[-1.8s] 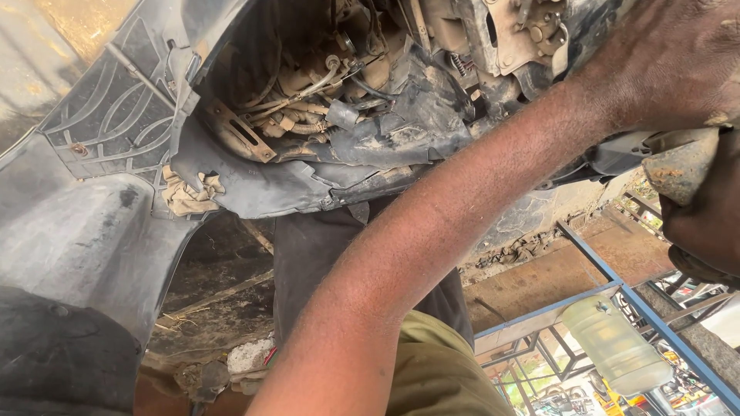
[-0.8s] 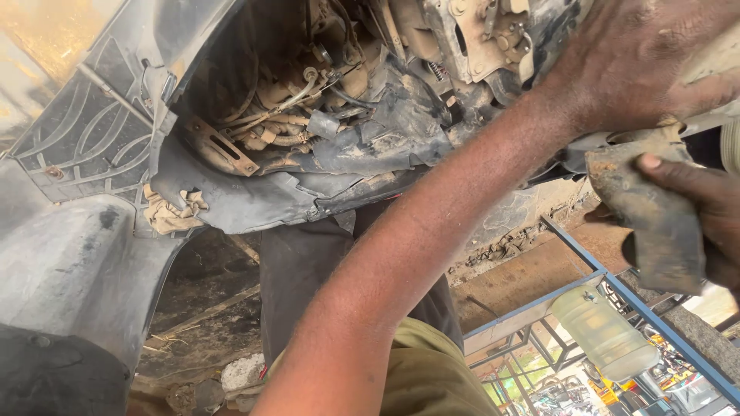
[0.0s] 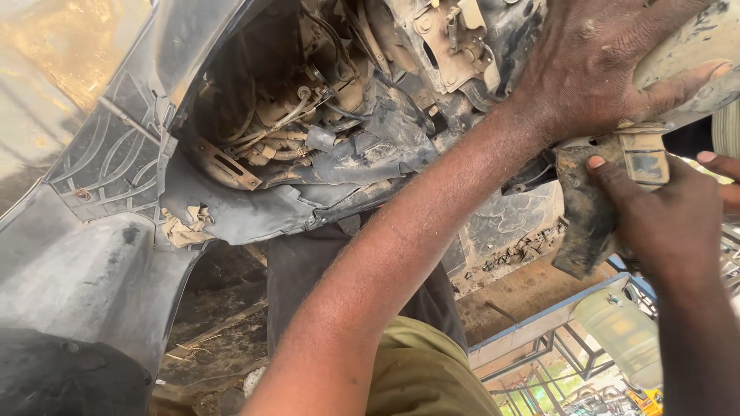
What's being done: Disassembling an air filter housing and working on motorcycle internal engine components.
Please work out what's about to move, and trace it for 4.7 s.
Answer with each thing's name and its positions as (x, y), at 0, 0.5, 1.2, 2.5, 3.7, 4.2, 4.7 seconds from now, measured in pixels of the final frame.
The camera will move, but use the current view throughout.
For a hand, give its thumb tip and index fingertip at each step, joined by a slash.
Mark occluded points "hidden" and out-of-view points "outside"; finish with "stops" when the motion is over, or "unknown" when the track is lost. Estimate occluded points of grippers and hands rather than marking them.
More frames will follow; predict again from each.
dusty air filter housing: (688, 52) (667, 64) (672, 74) (672, 46) (695, 69) (675, 53) (688, 54)
black rubber intake hose with flap: (613, 185) (615, 186) (608, 187) (589, 189) (565, 175) (548, 192) (551, 198)
left hand: (705, 80)/outside (666, 94)/(668, 12) (594, 106)/outside (579, 105)/outside (662, 106)/outside (672, 88)/outside (687, 84)/outside
right hand: (597, 163)/(617, 163) (590, 164)/(631, 181) (591, 162)/(637, 196) (597, 175)/(574, 180) (552, 186)/(586, 167) (559, 162)/(542, 146) (566, 158)/(549, 161)

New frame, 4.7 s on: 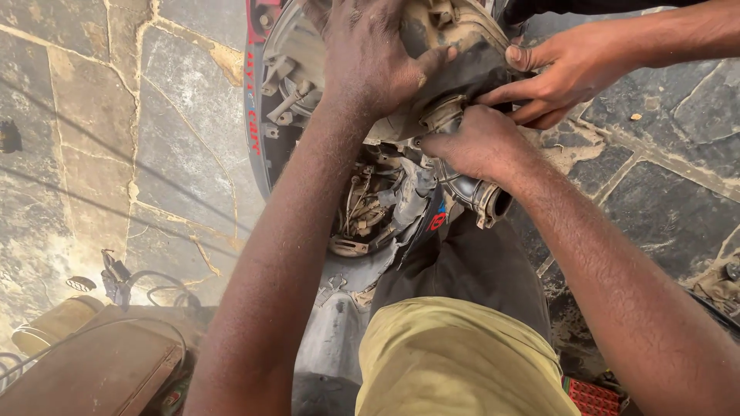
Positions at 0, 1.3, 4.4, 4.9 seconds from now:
black rubber intake hose with flap: (465, 173) (427, 177) (496, 133) (516, 129)
left hand: (448, 50)/outside (419, 104)/outside unknown
right hand: (428, 150)/(456, 144) (530, 67)/(493, 117) (444, 135)/(471, 82) (461, 126)/(484, 69)

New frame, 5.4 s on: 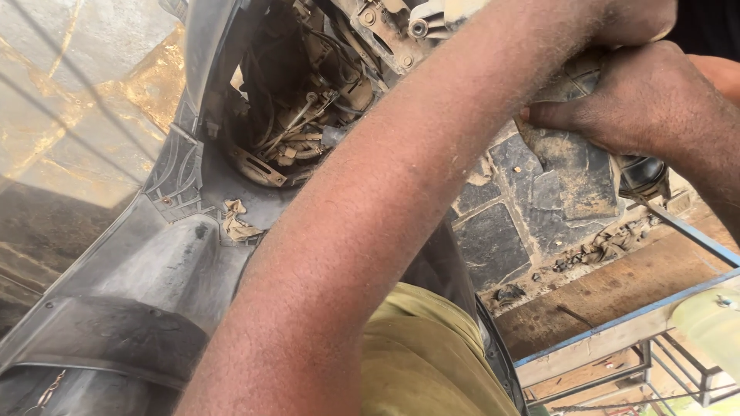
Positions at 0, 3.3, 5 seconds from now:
dusty air filter housing: (457, 12) hidden (630, 15)
black rubber intake hose with flap: (590, 150) (631, 157) (632, 139)
right hand: (540, 125)/(604, 98) (566, 113)/(607, 105) (653, 202)/(680, 141)

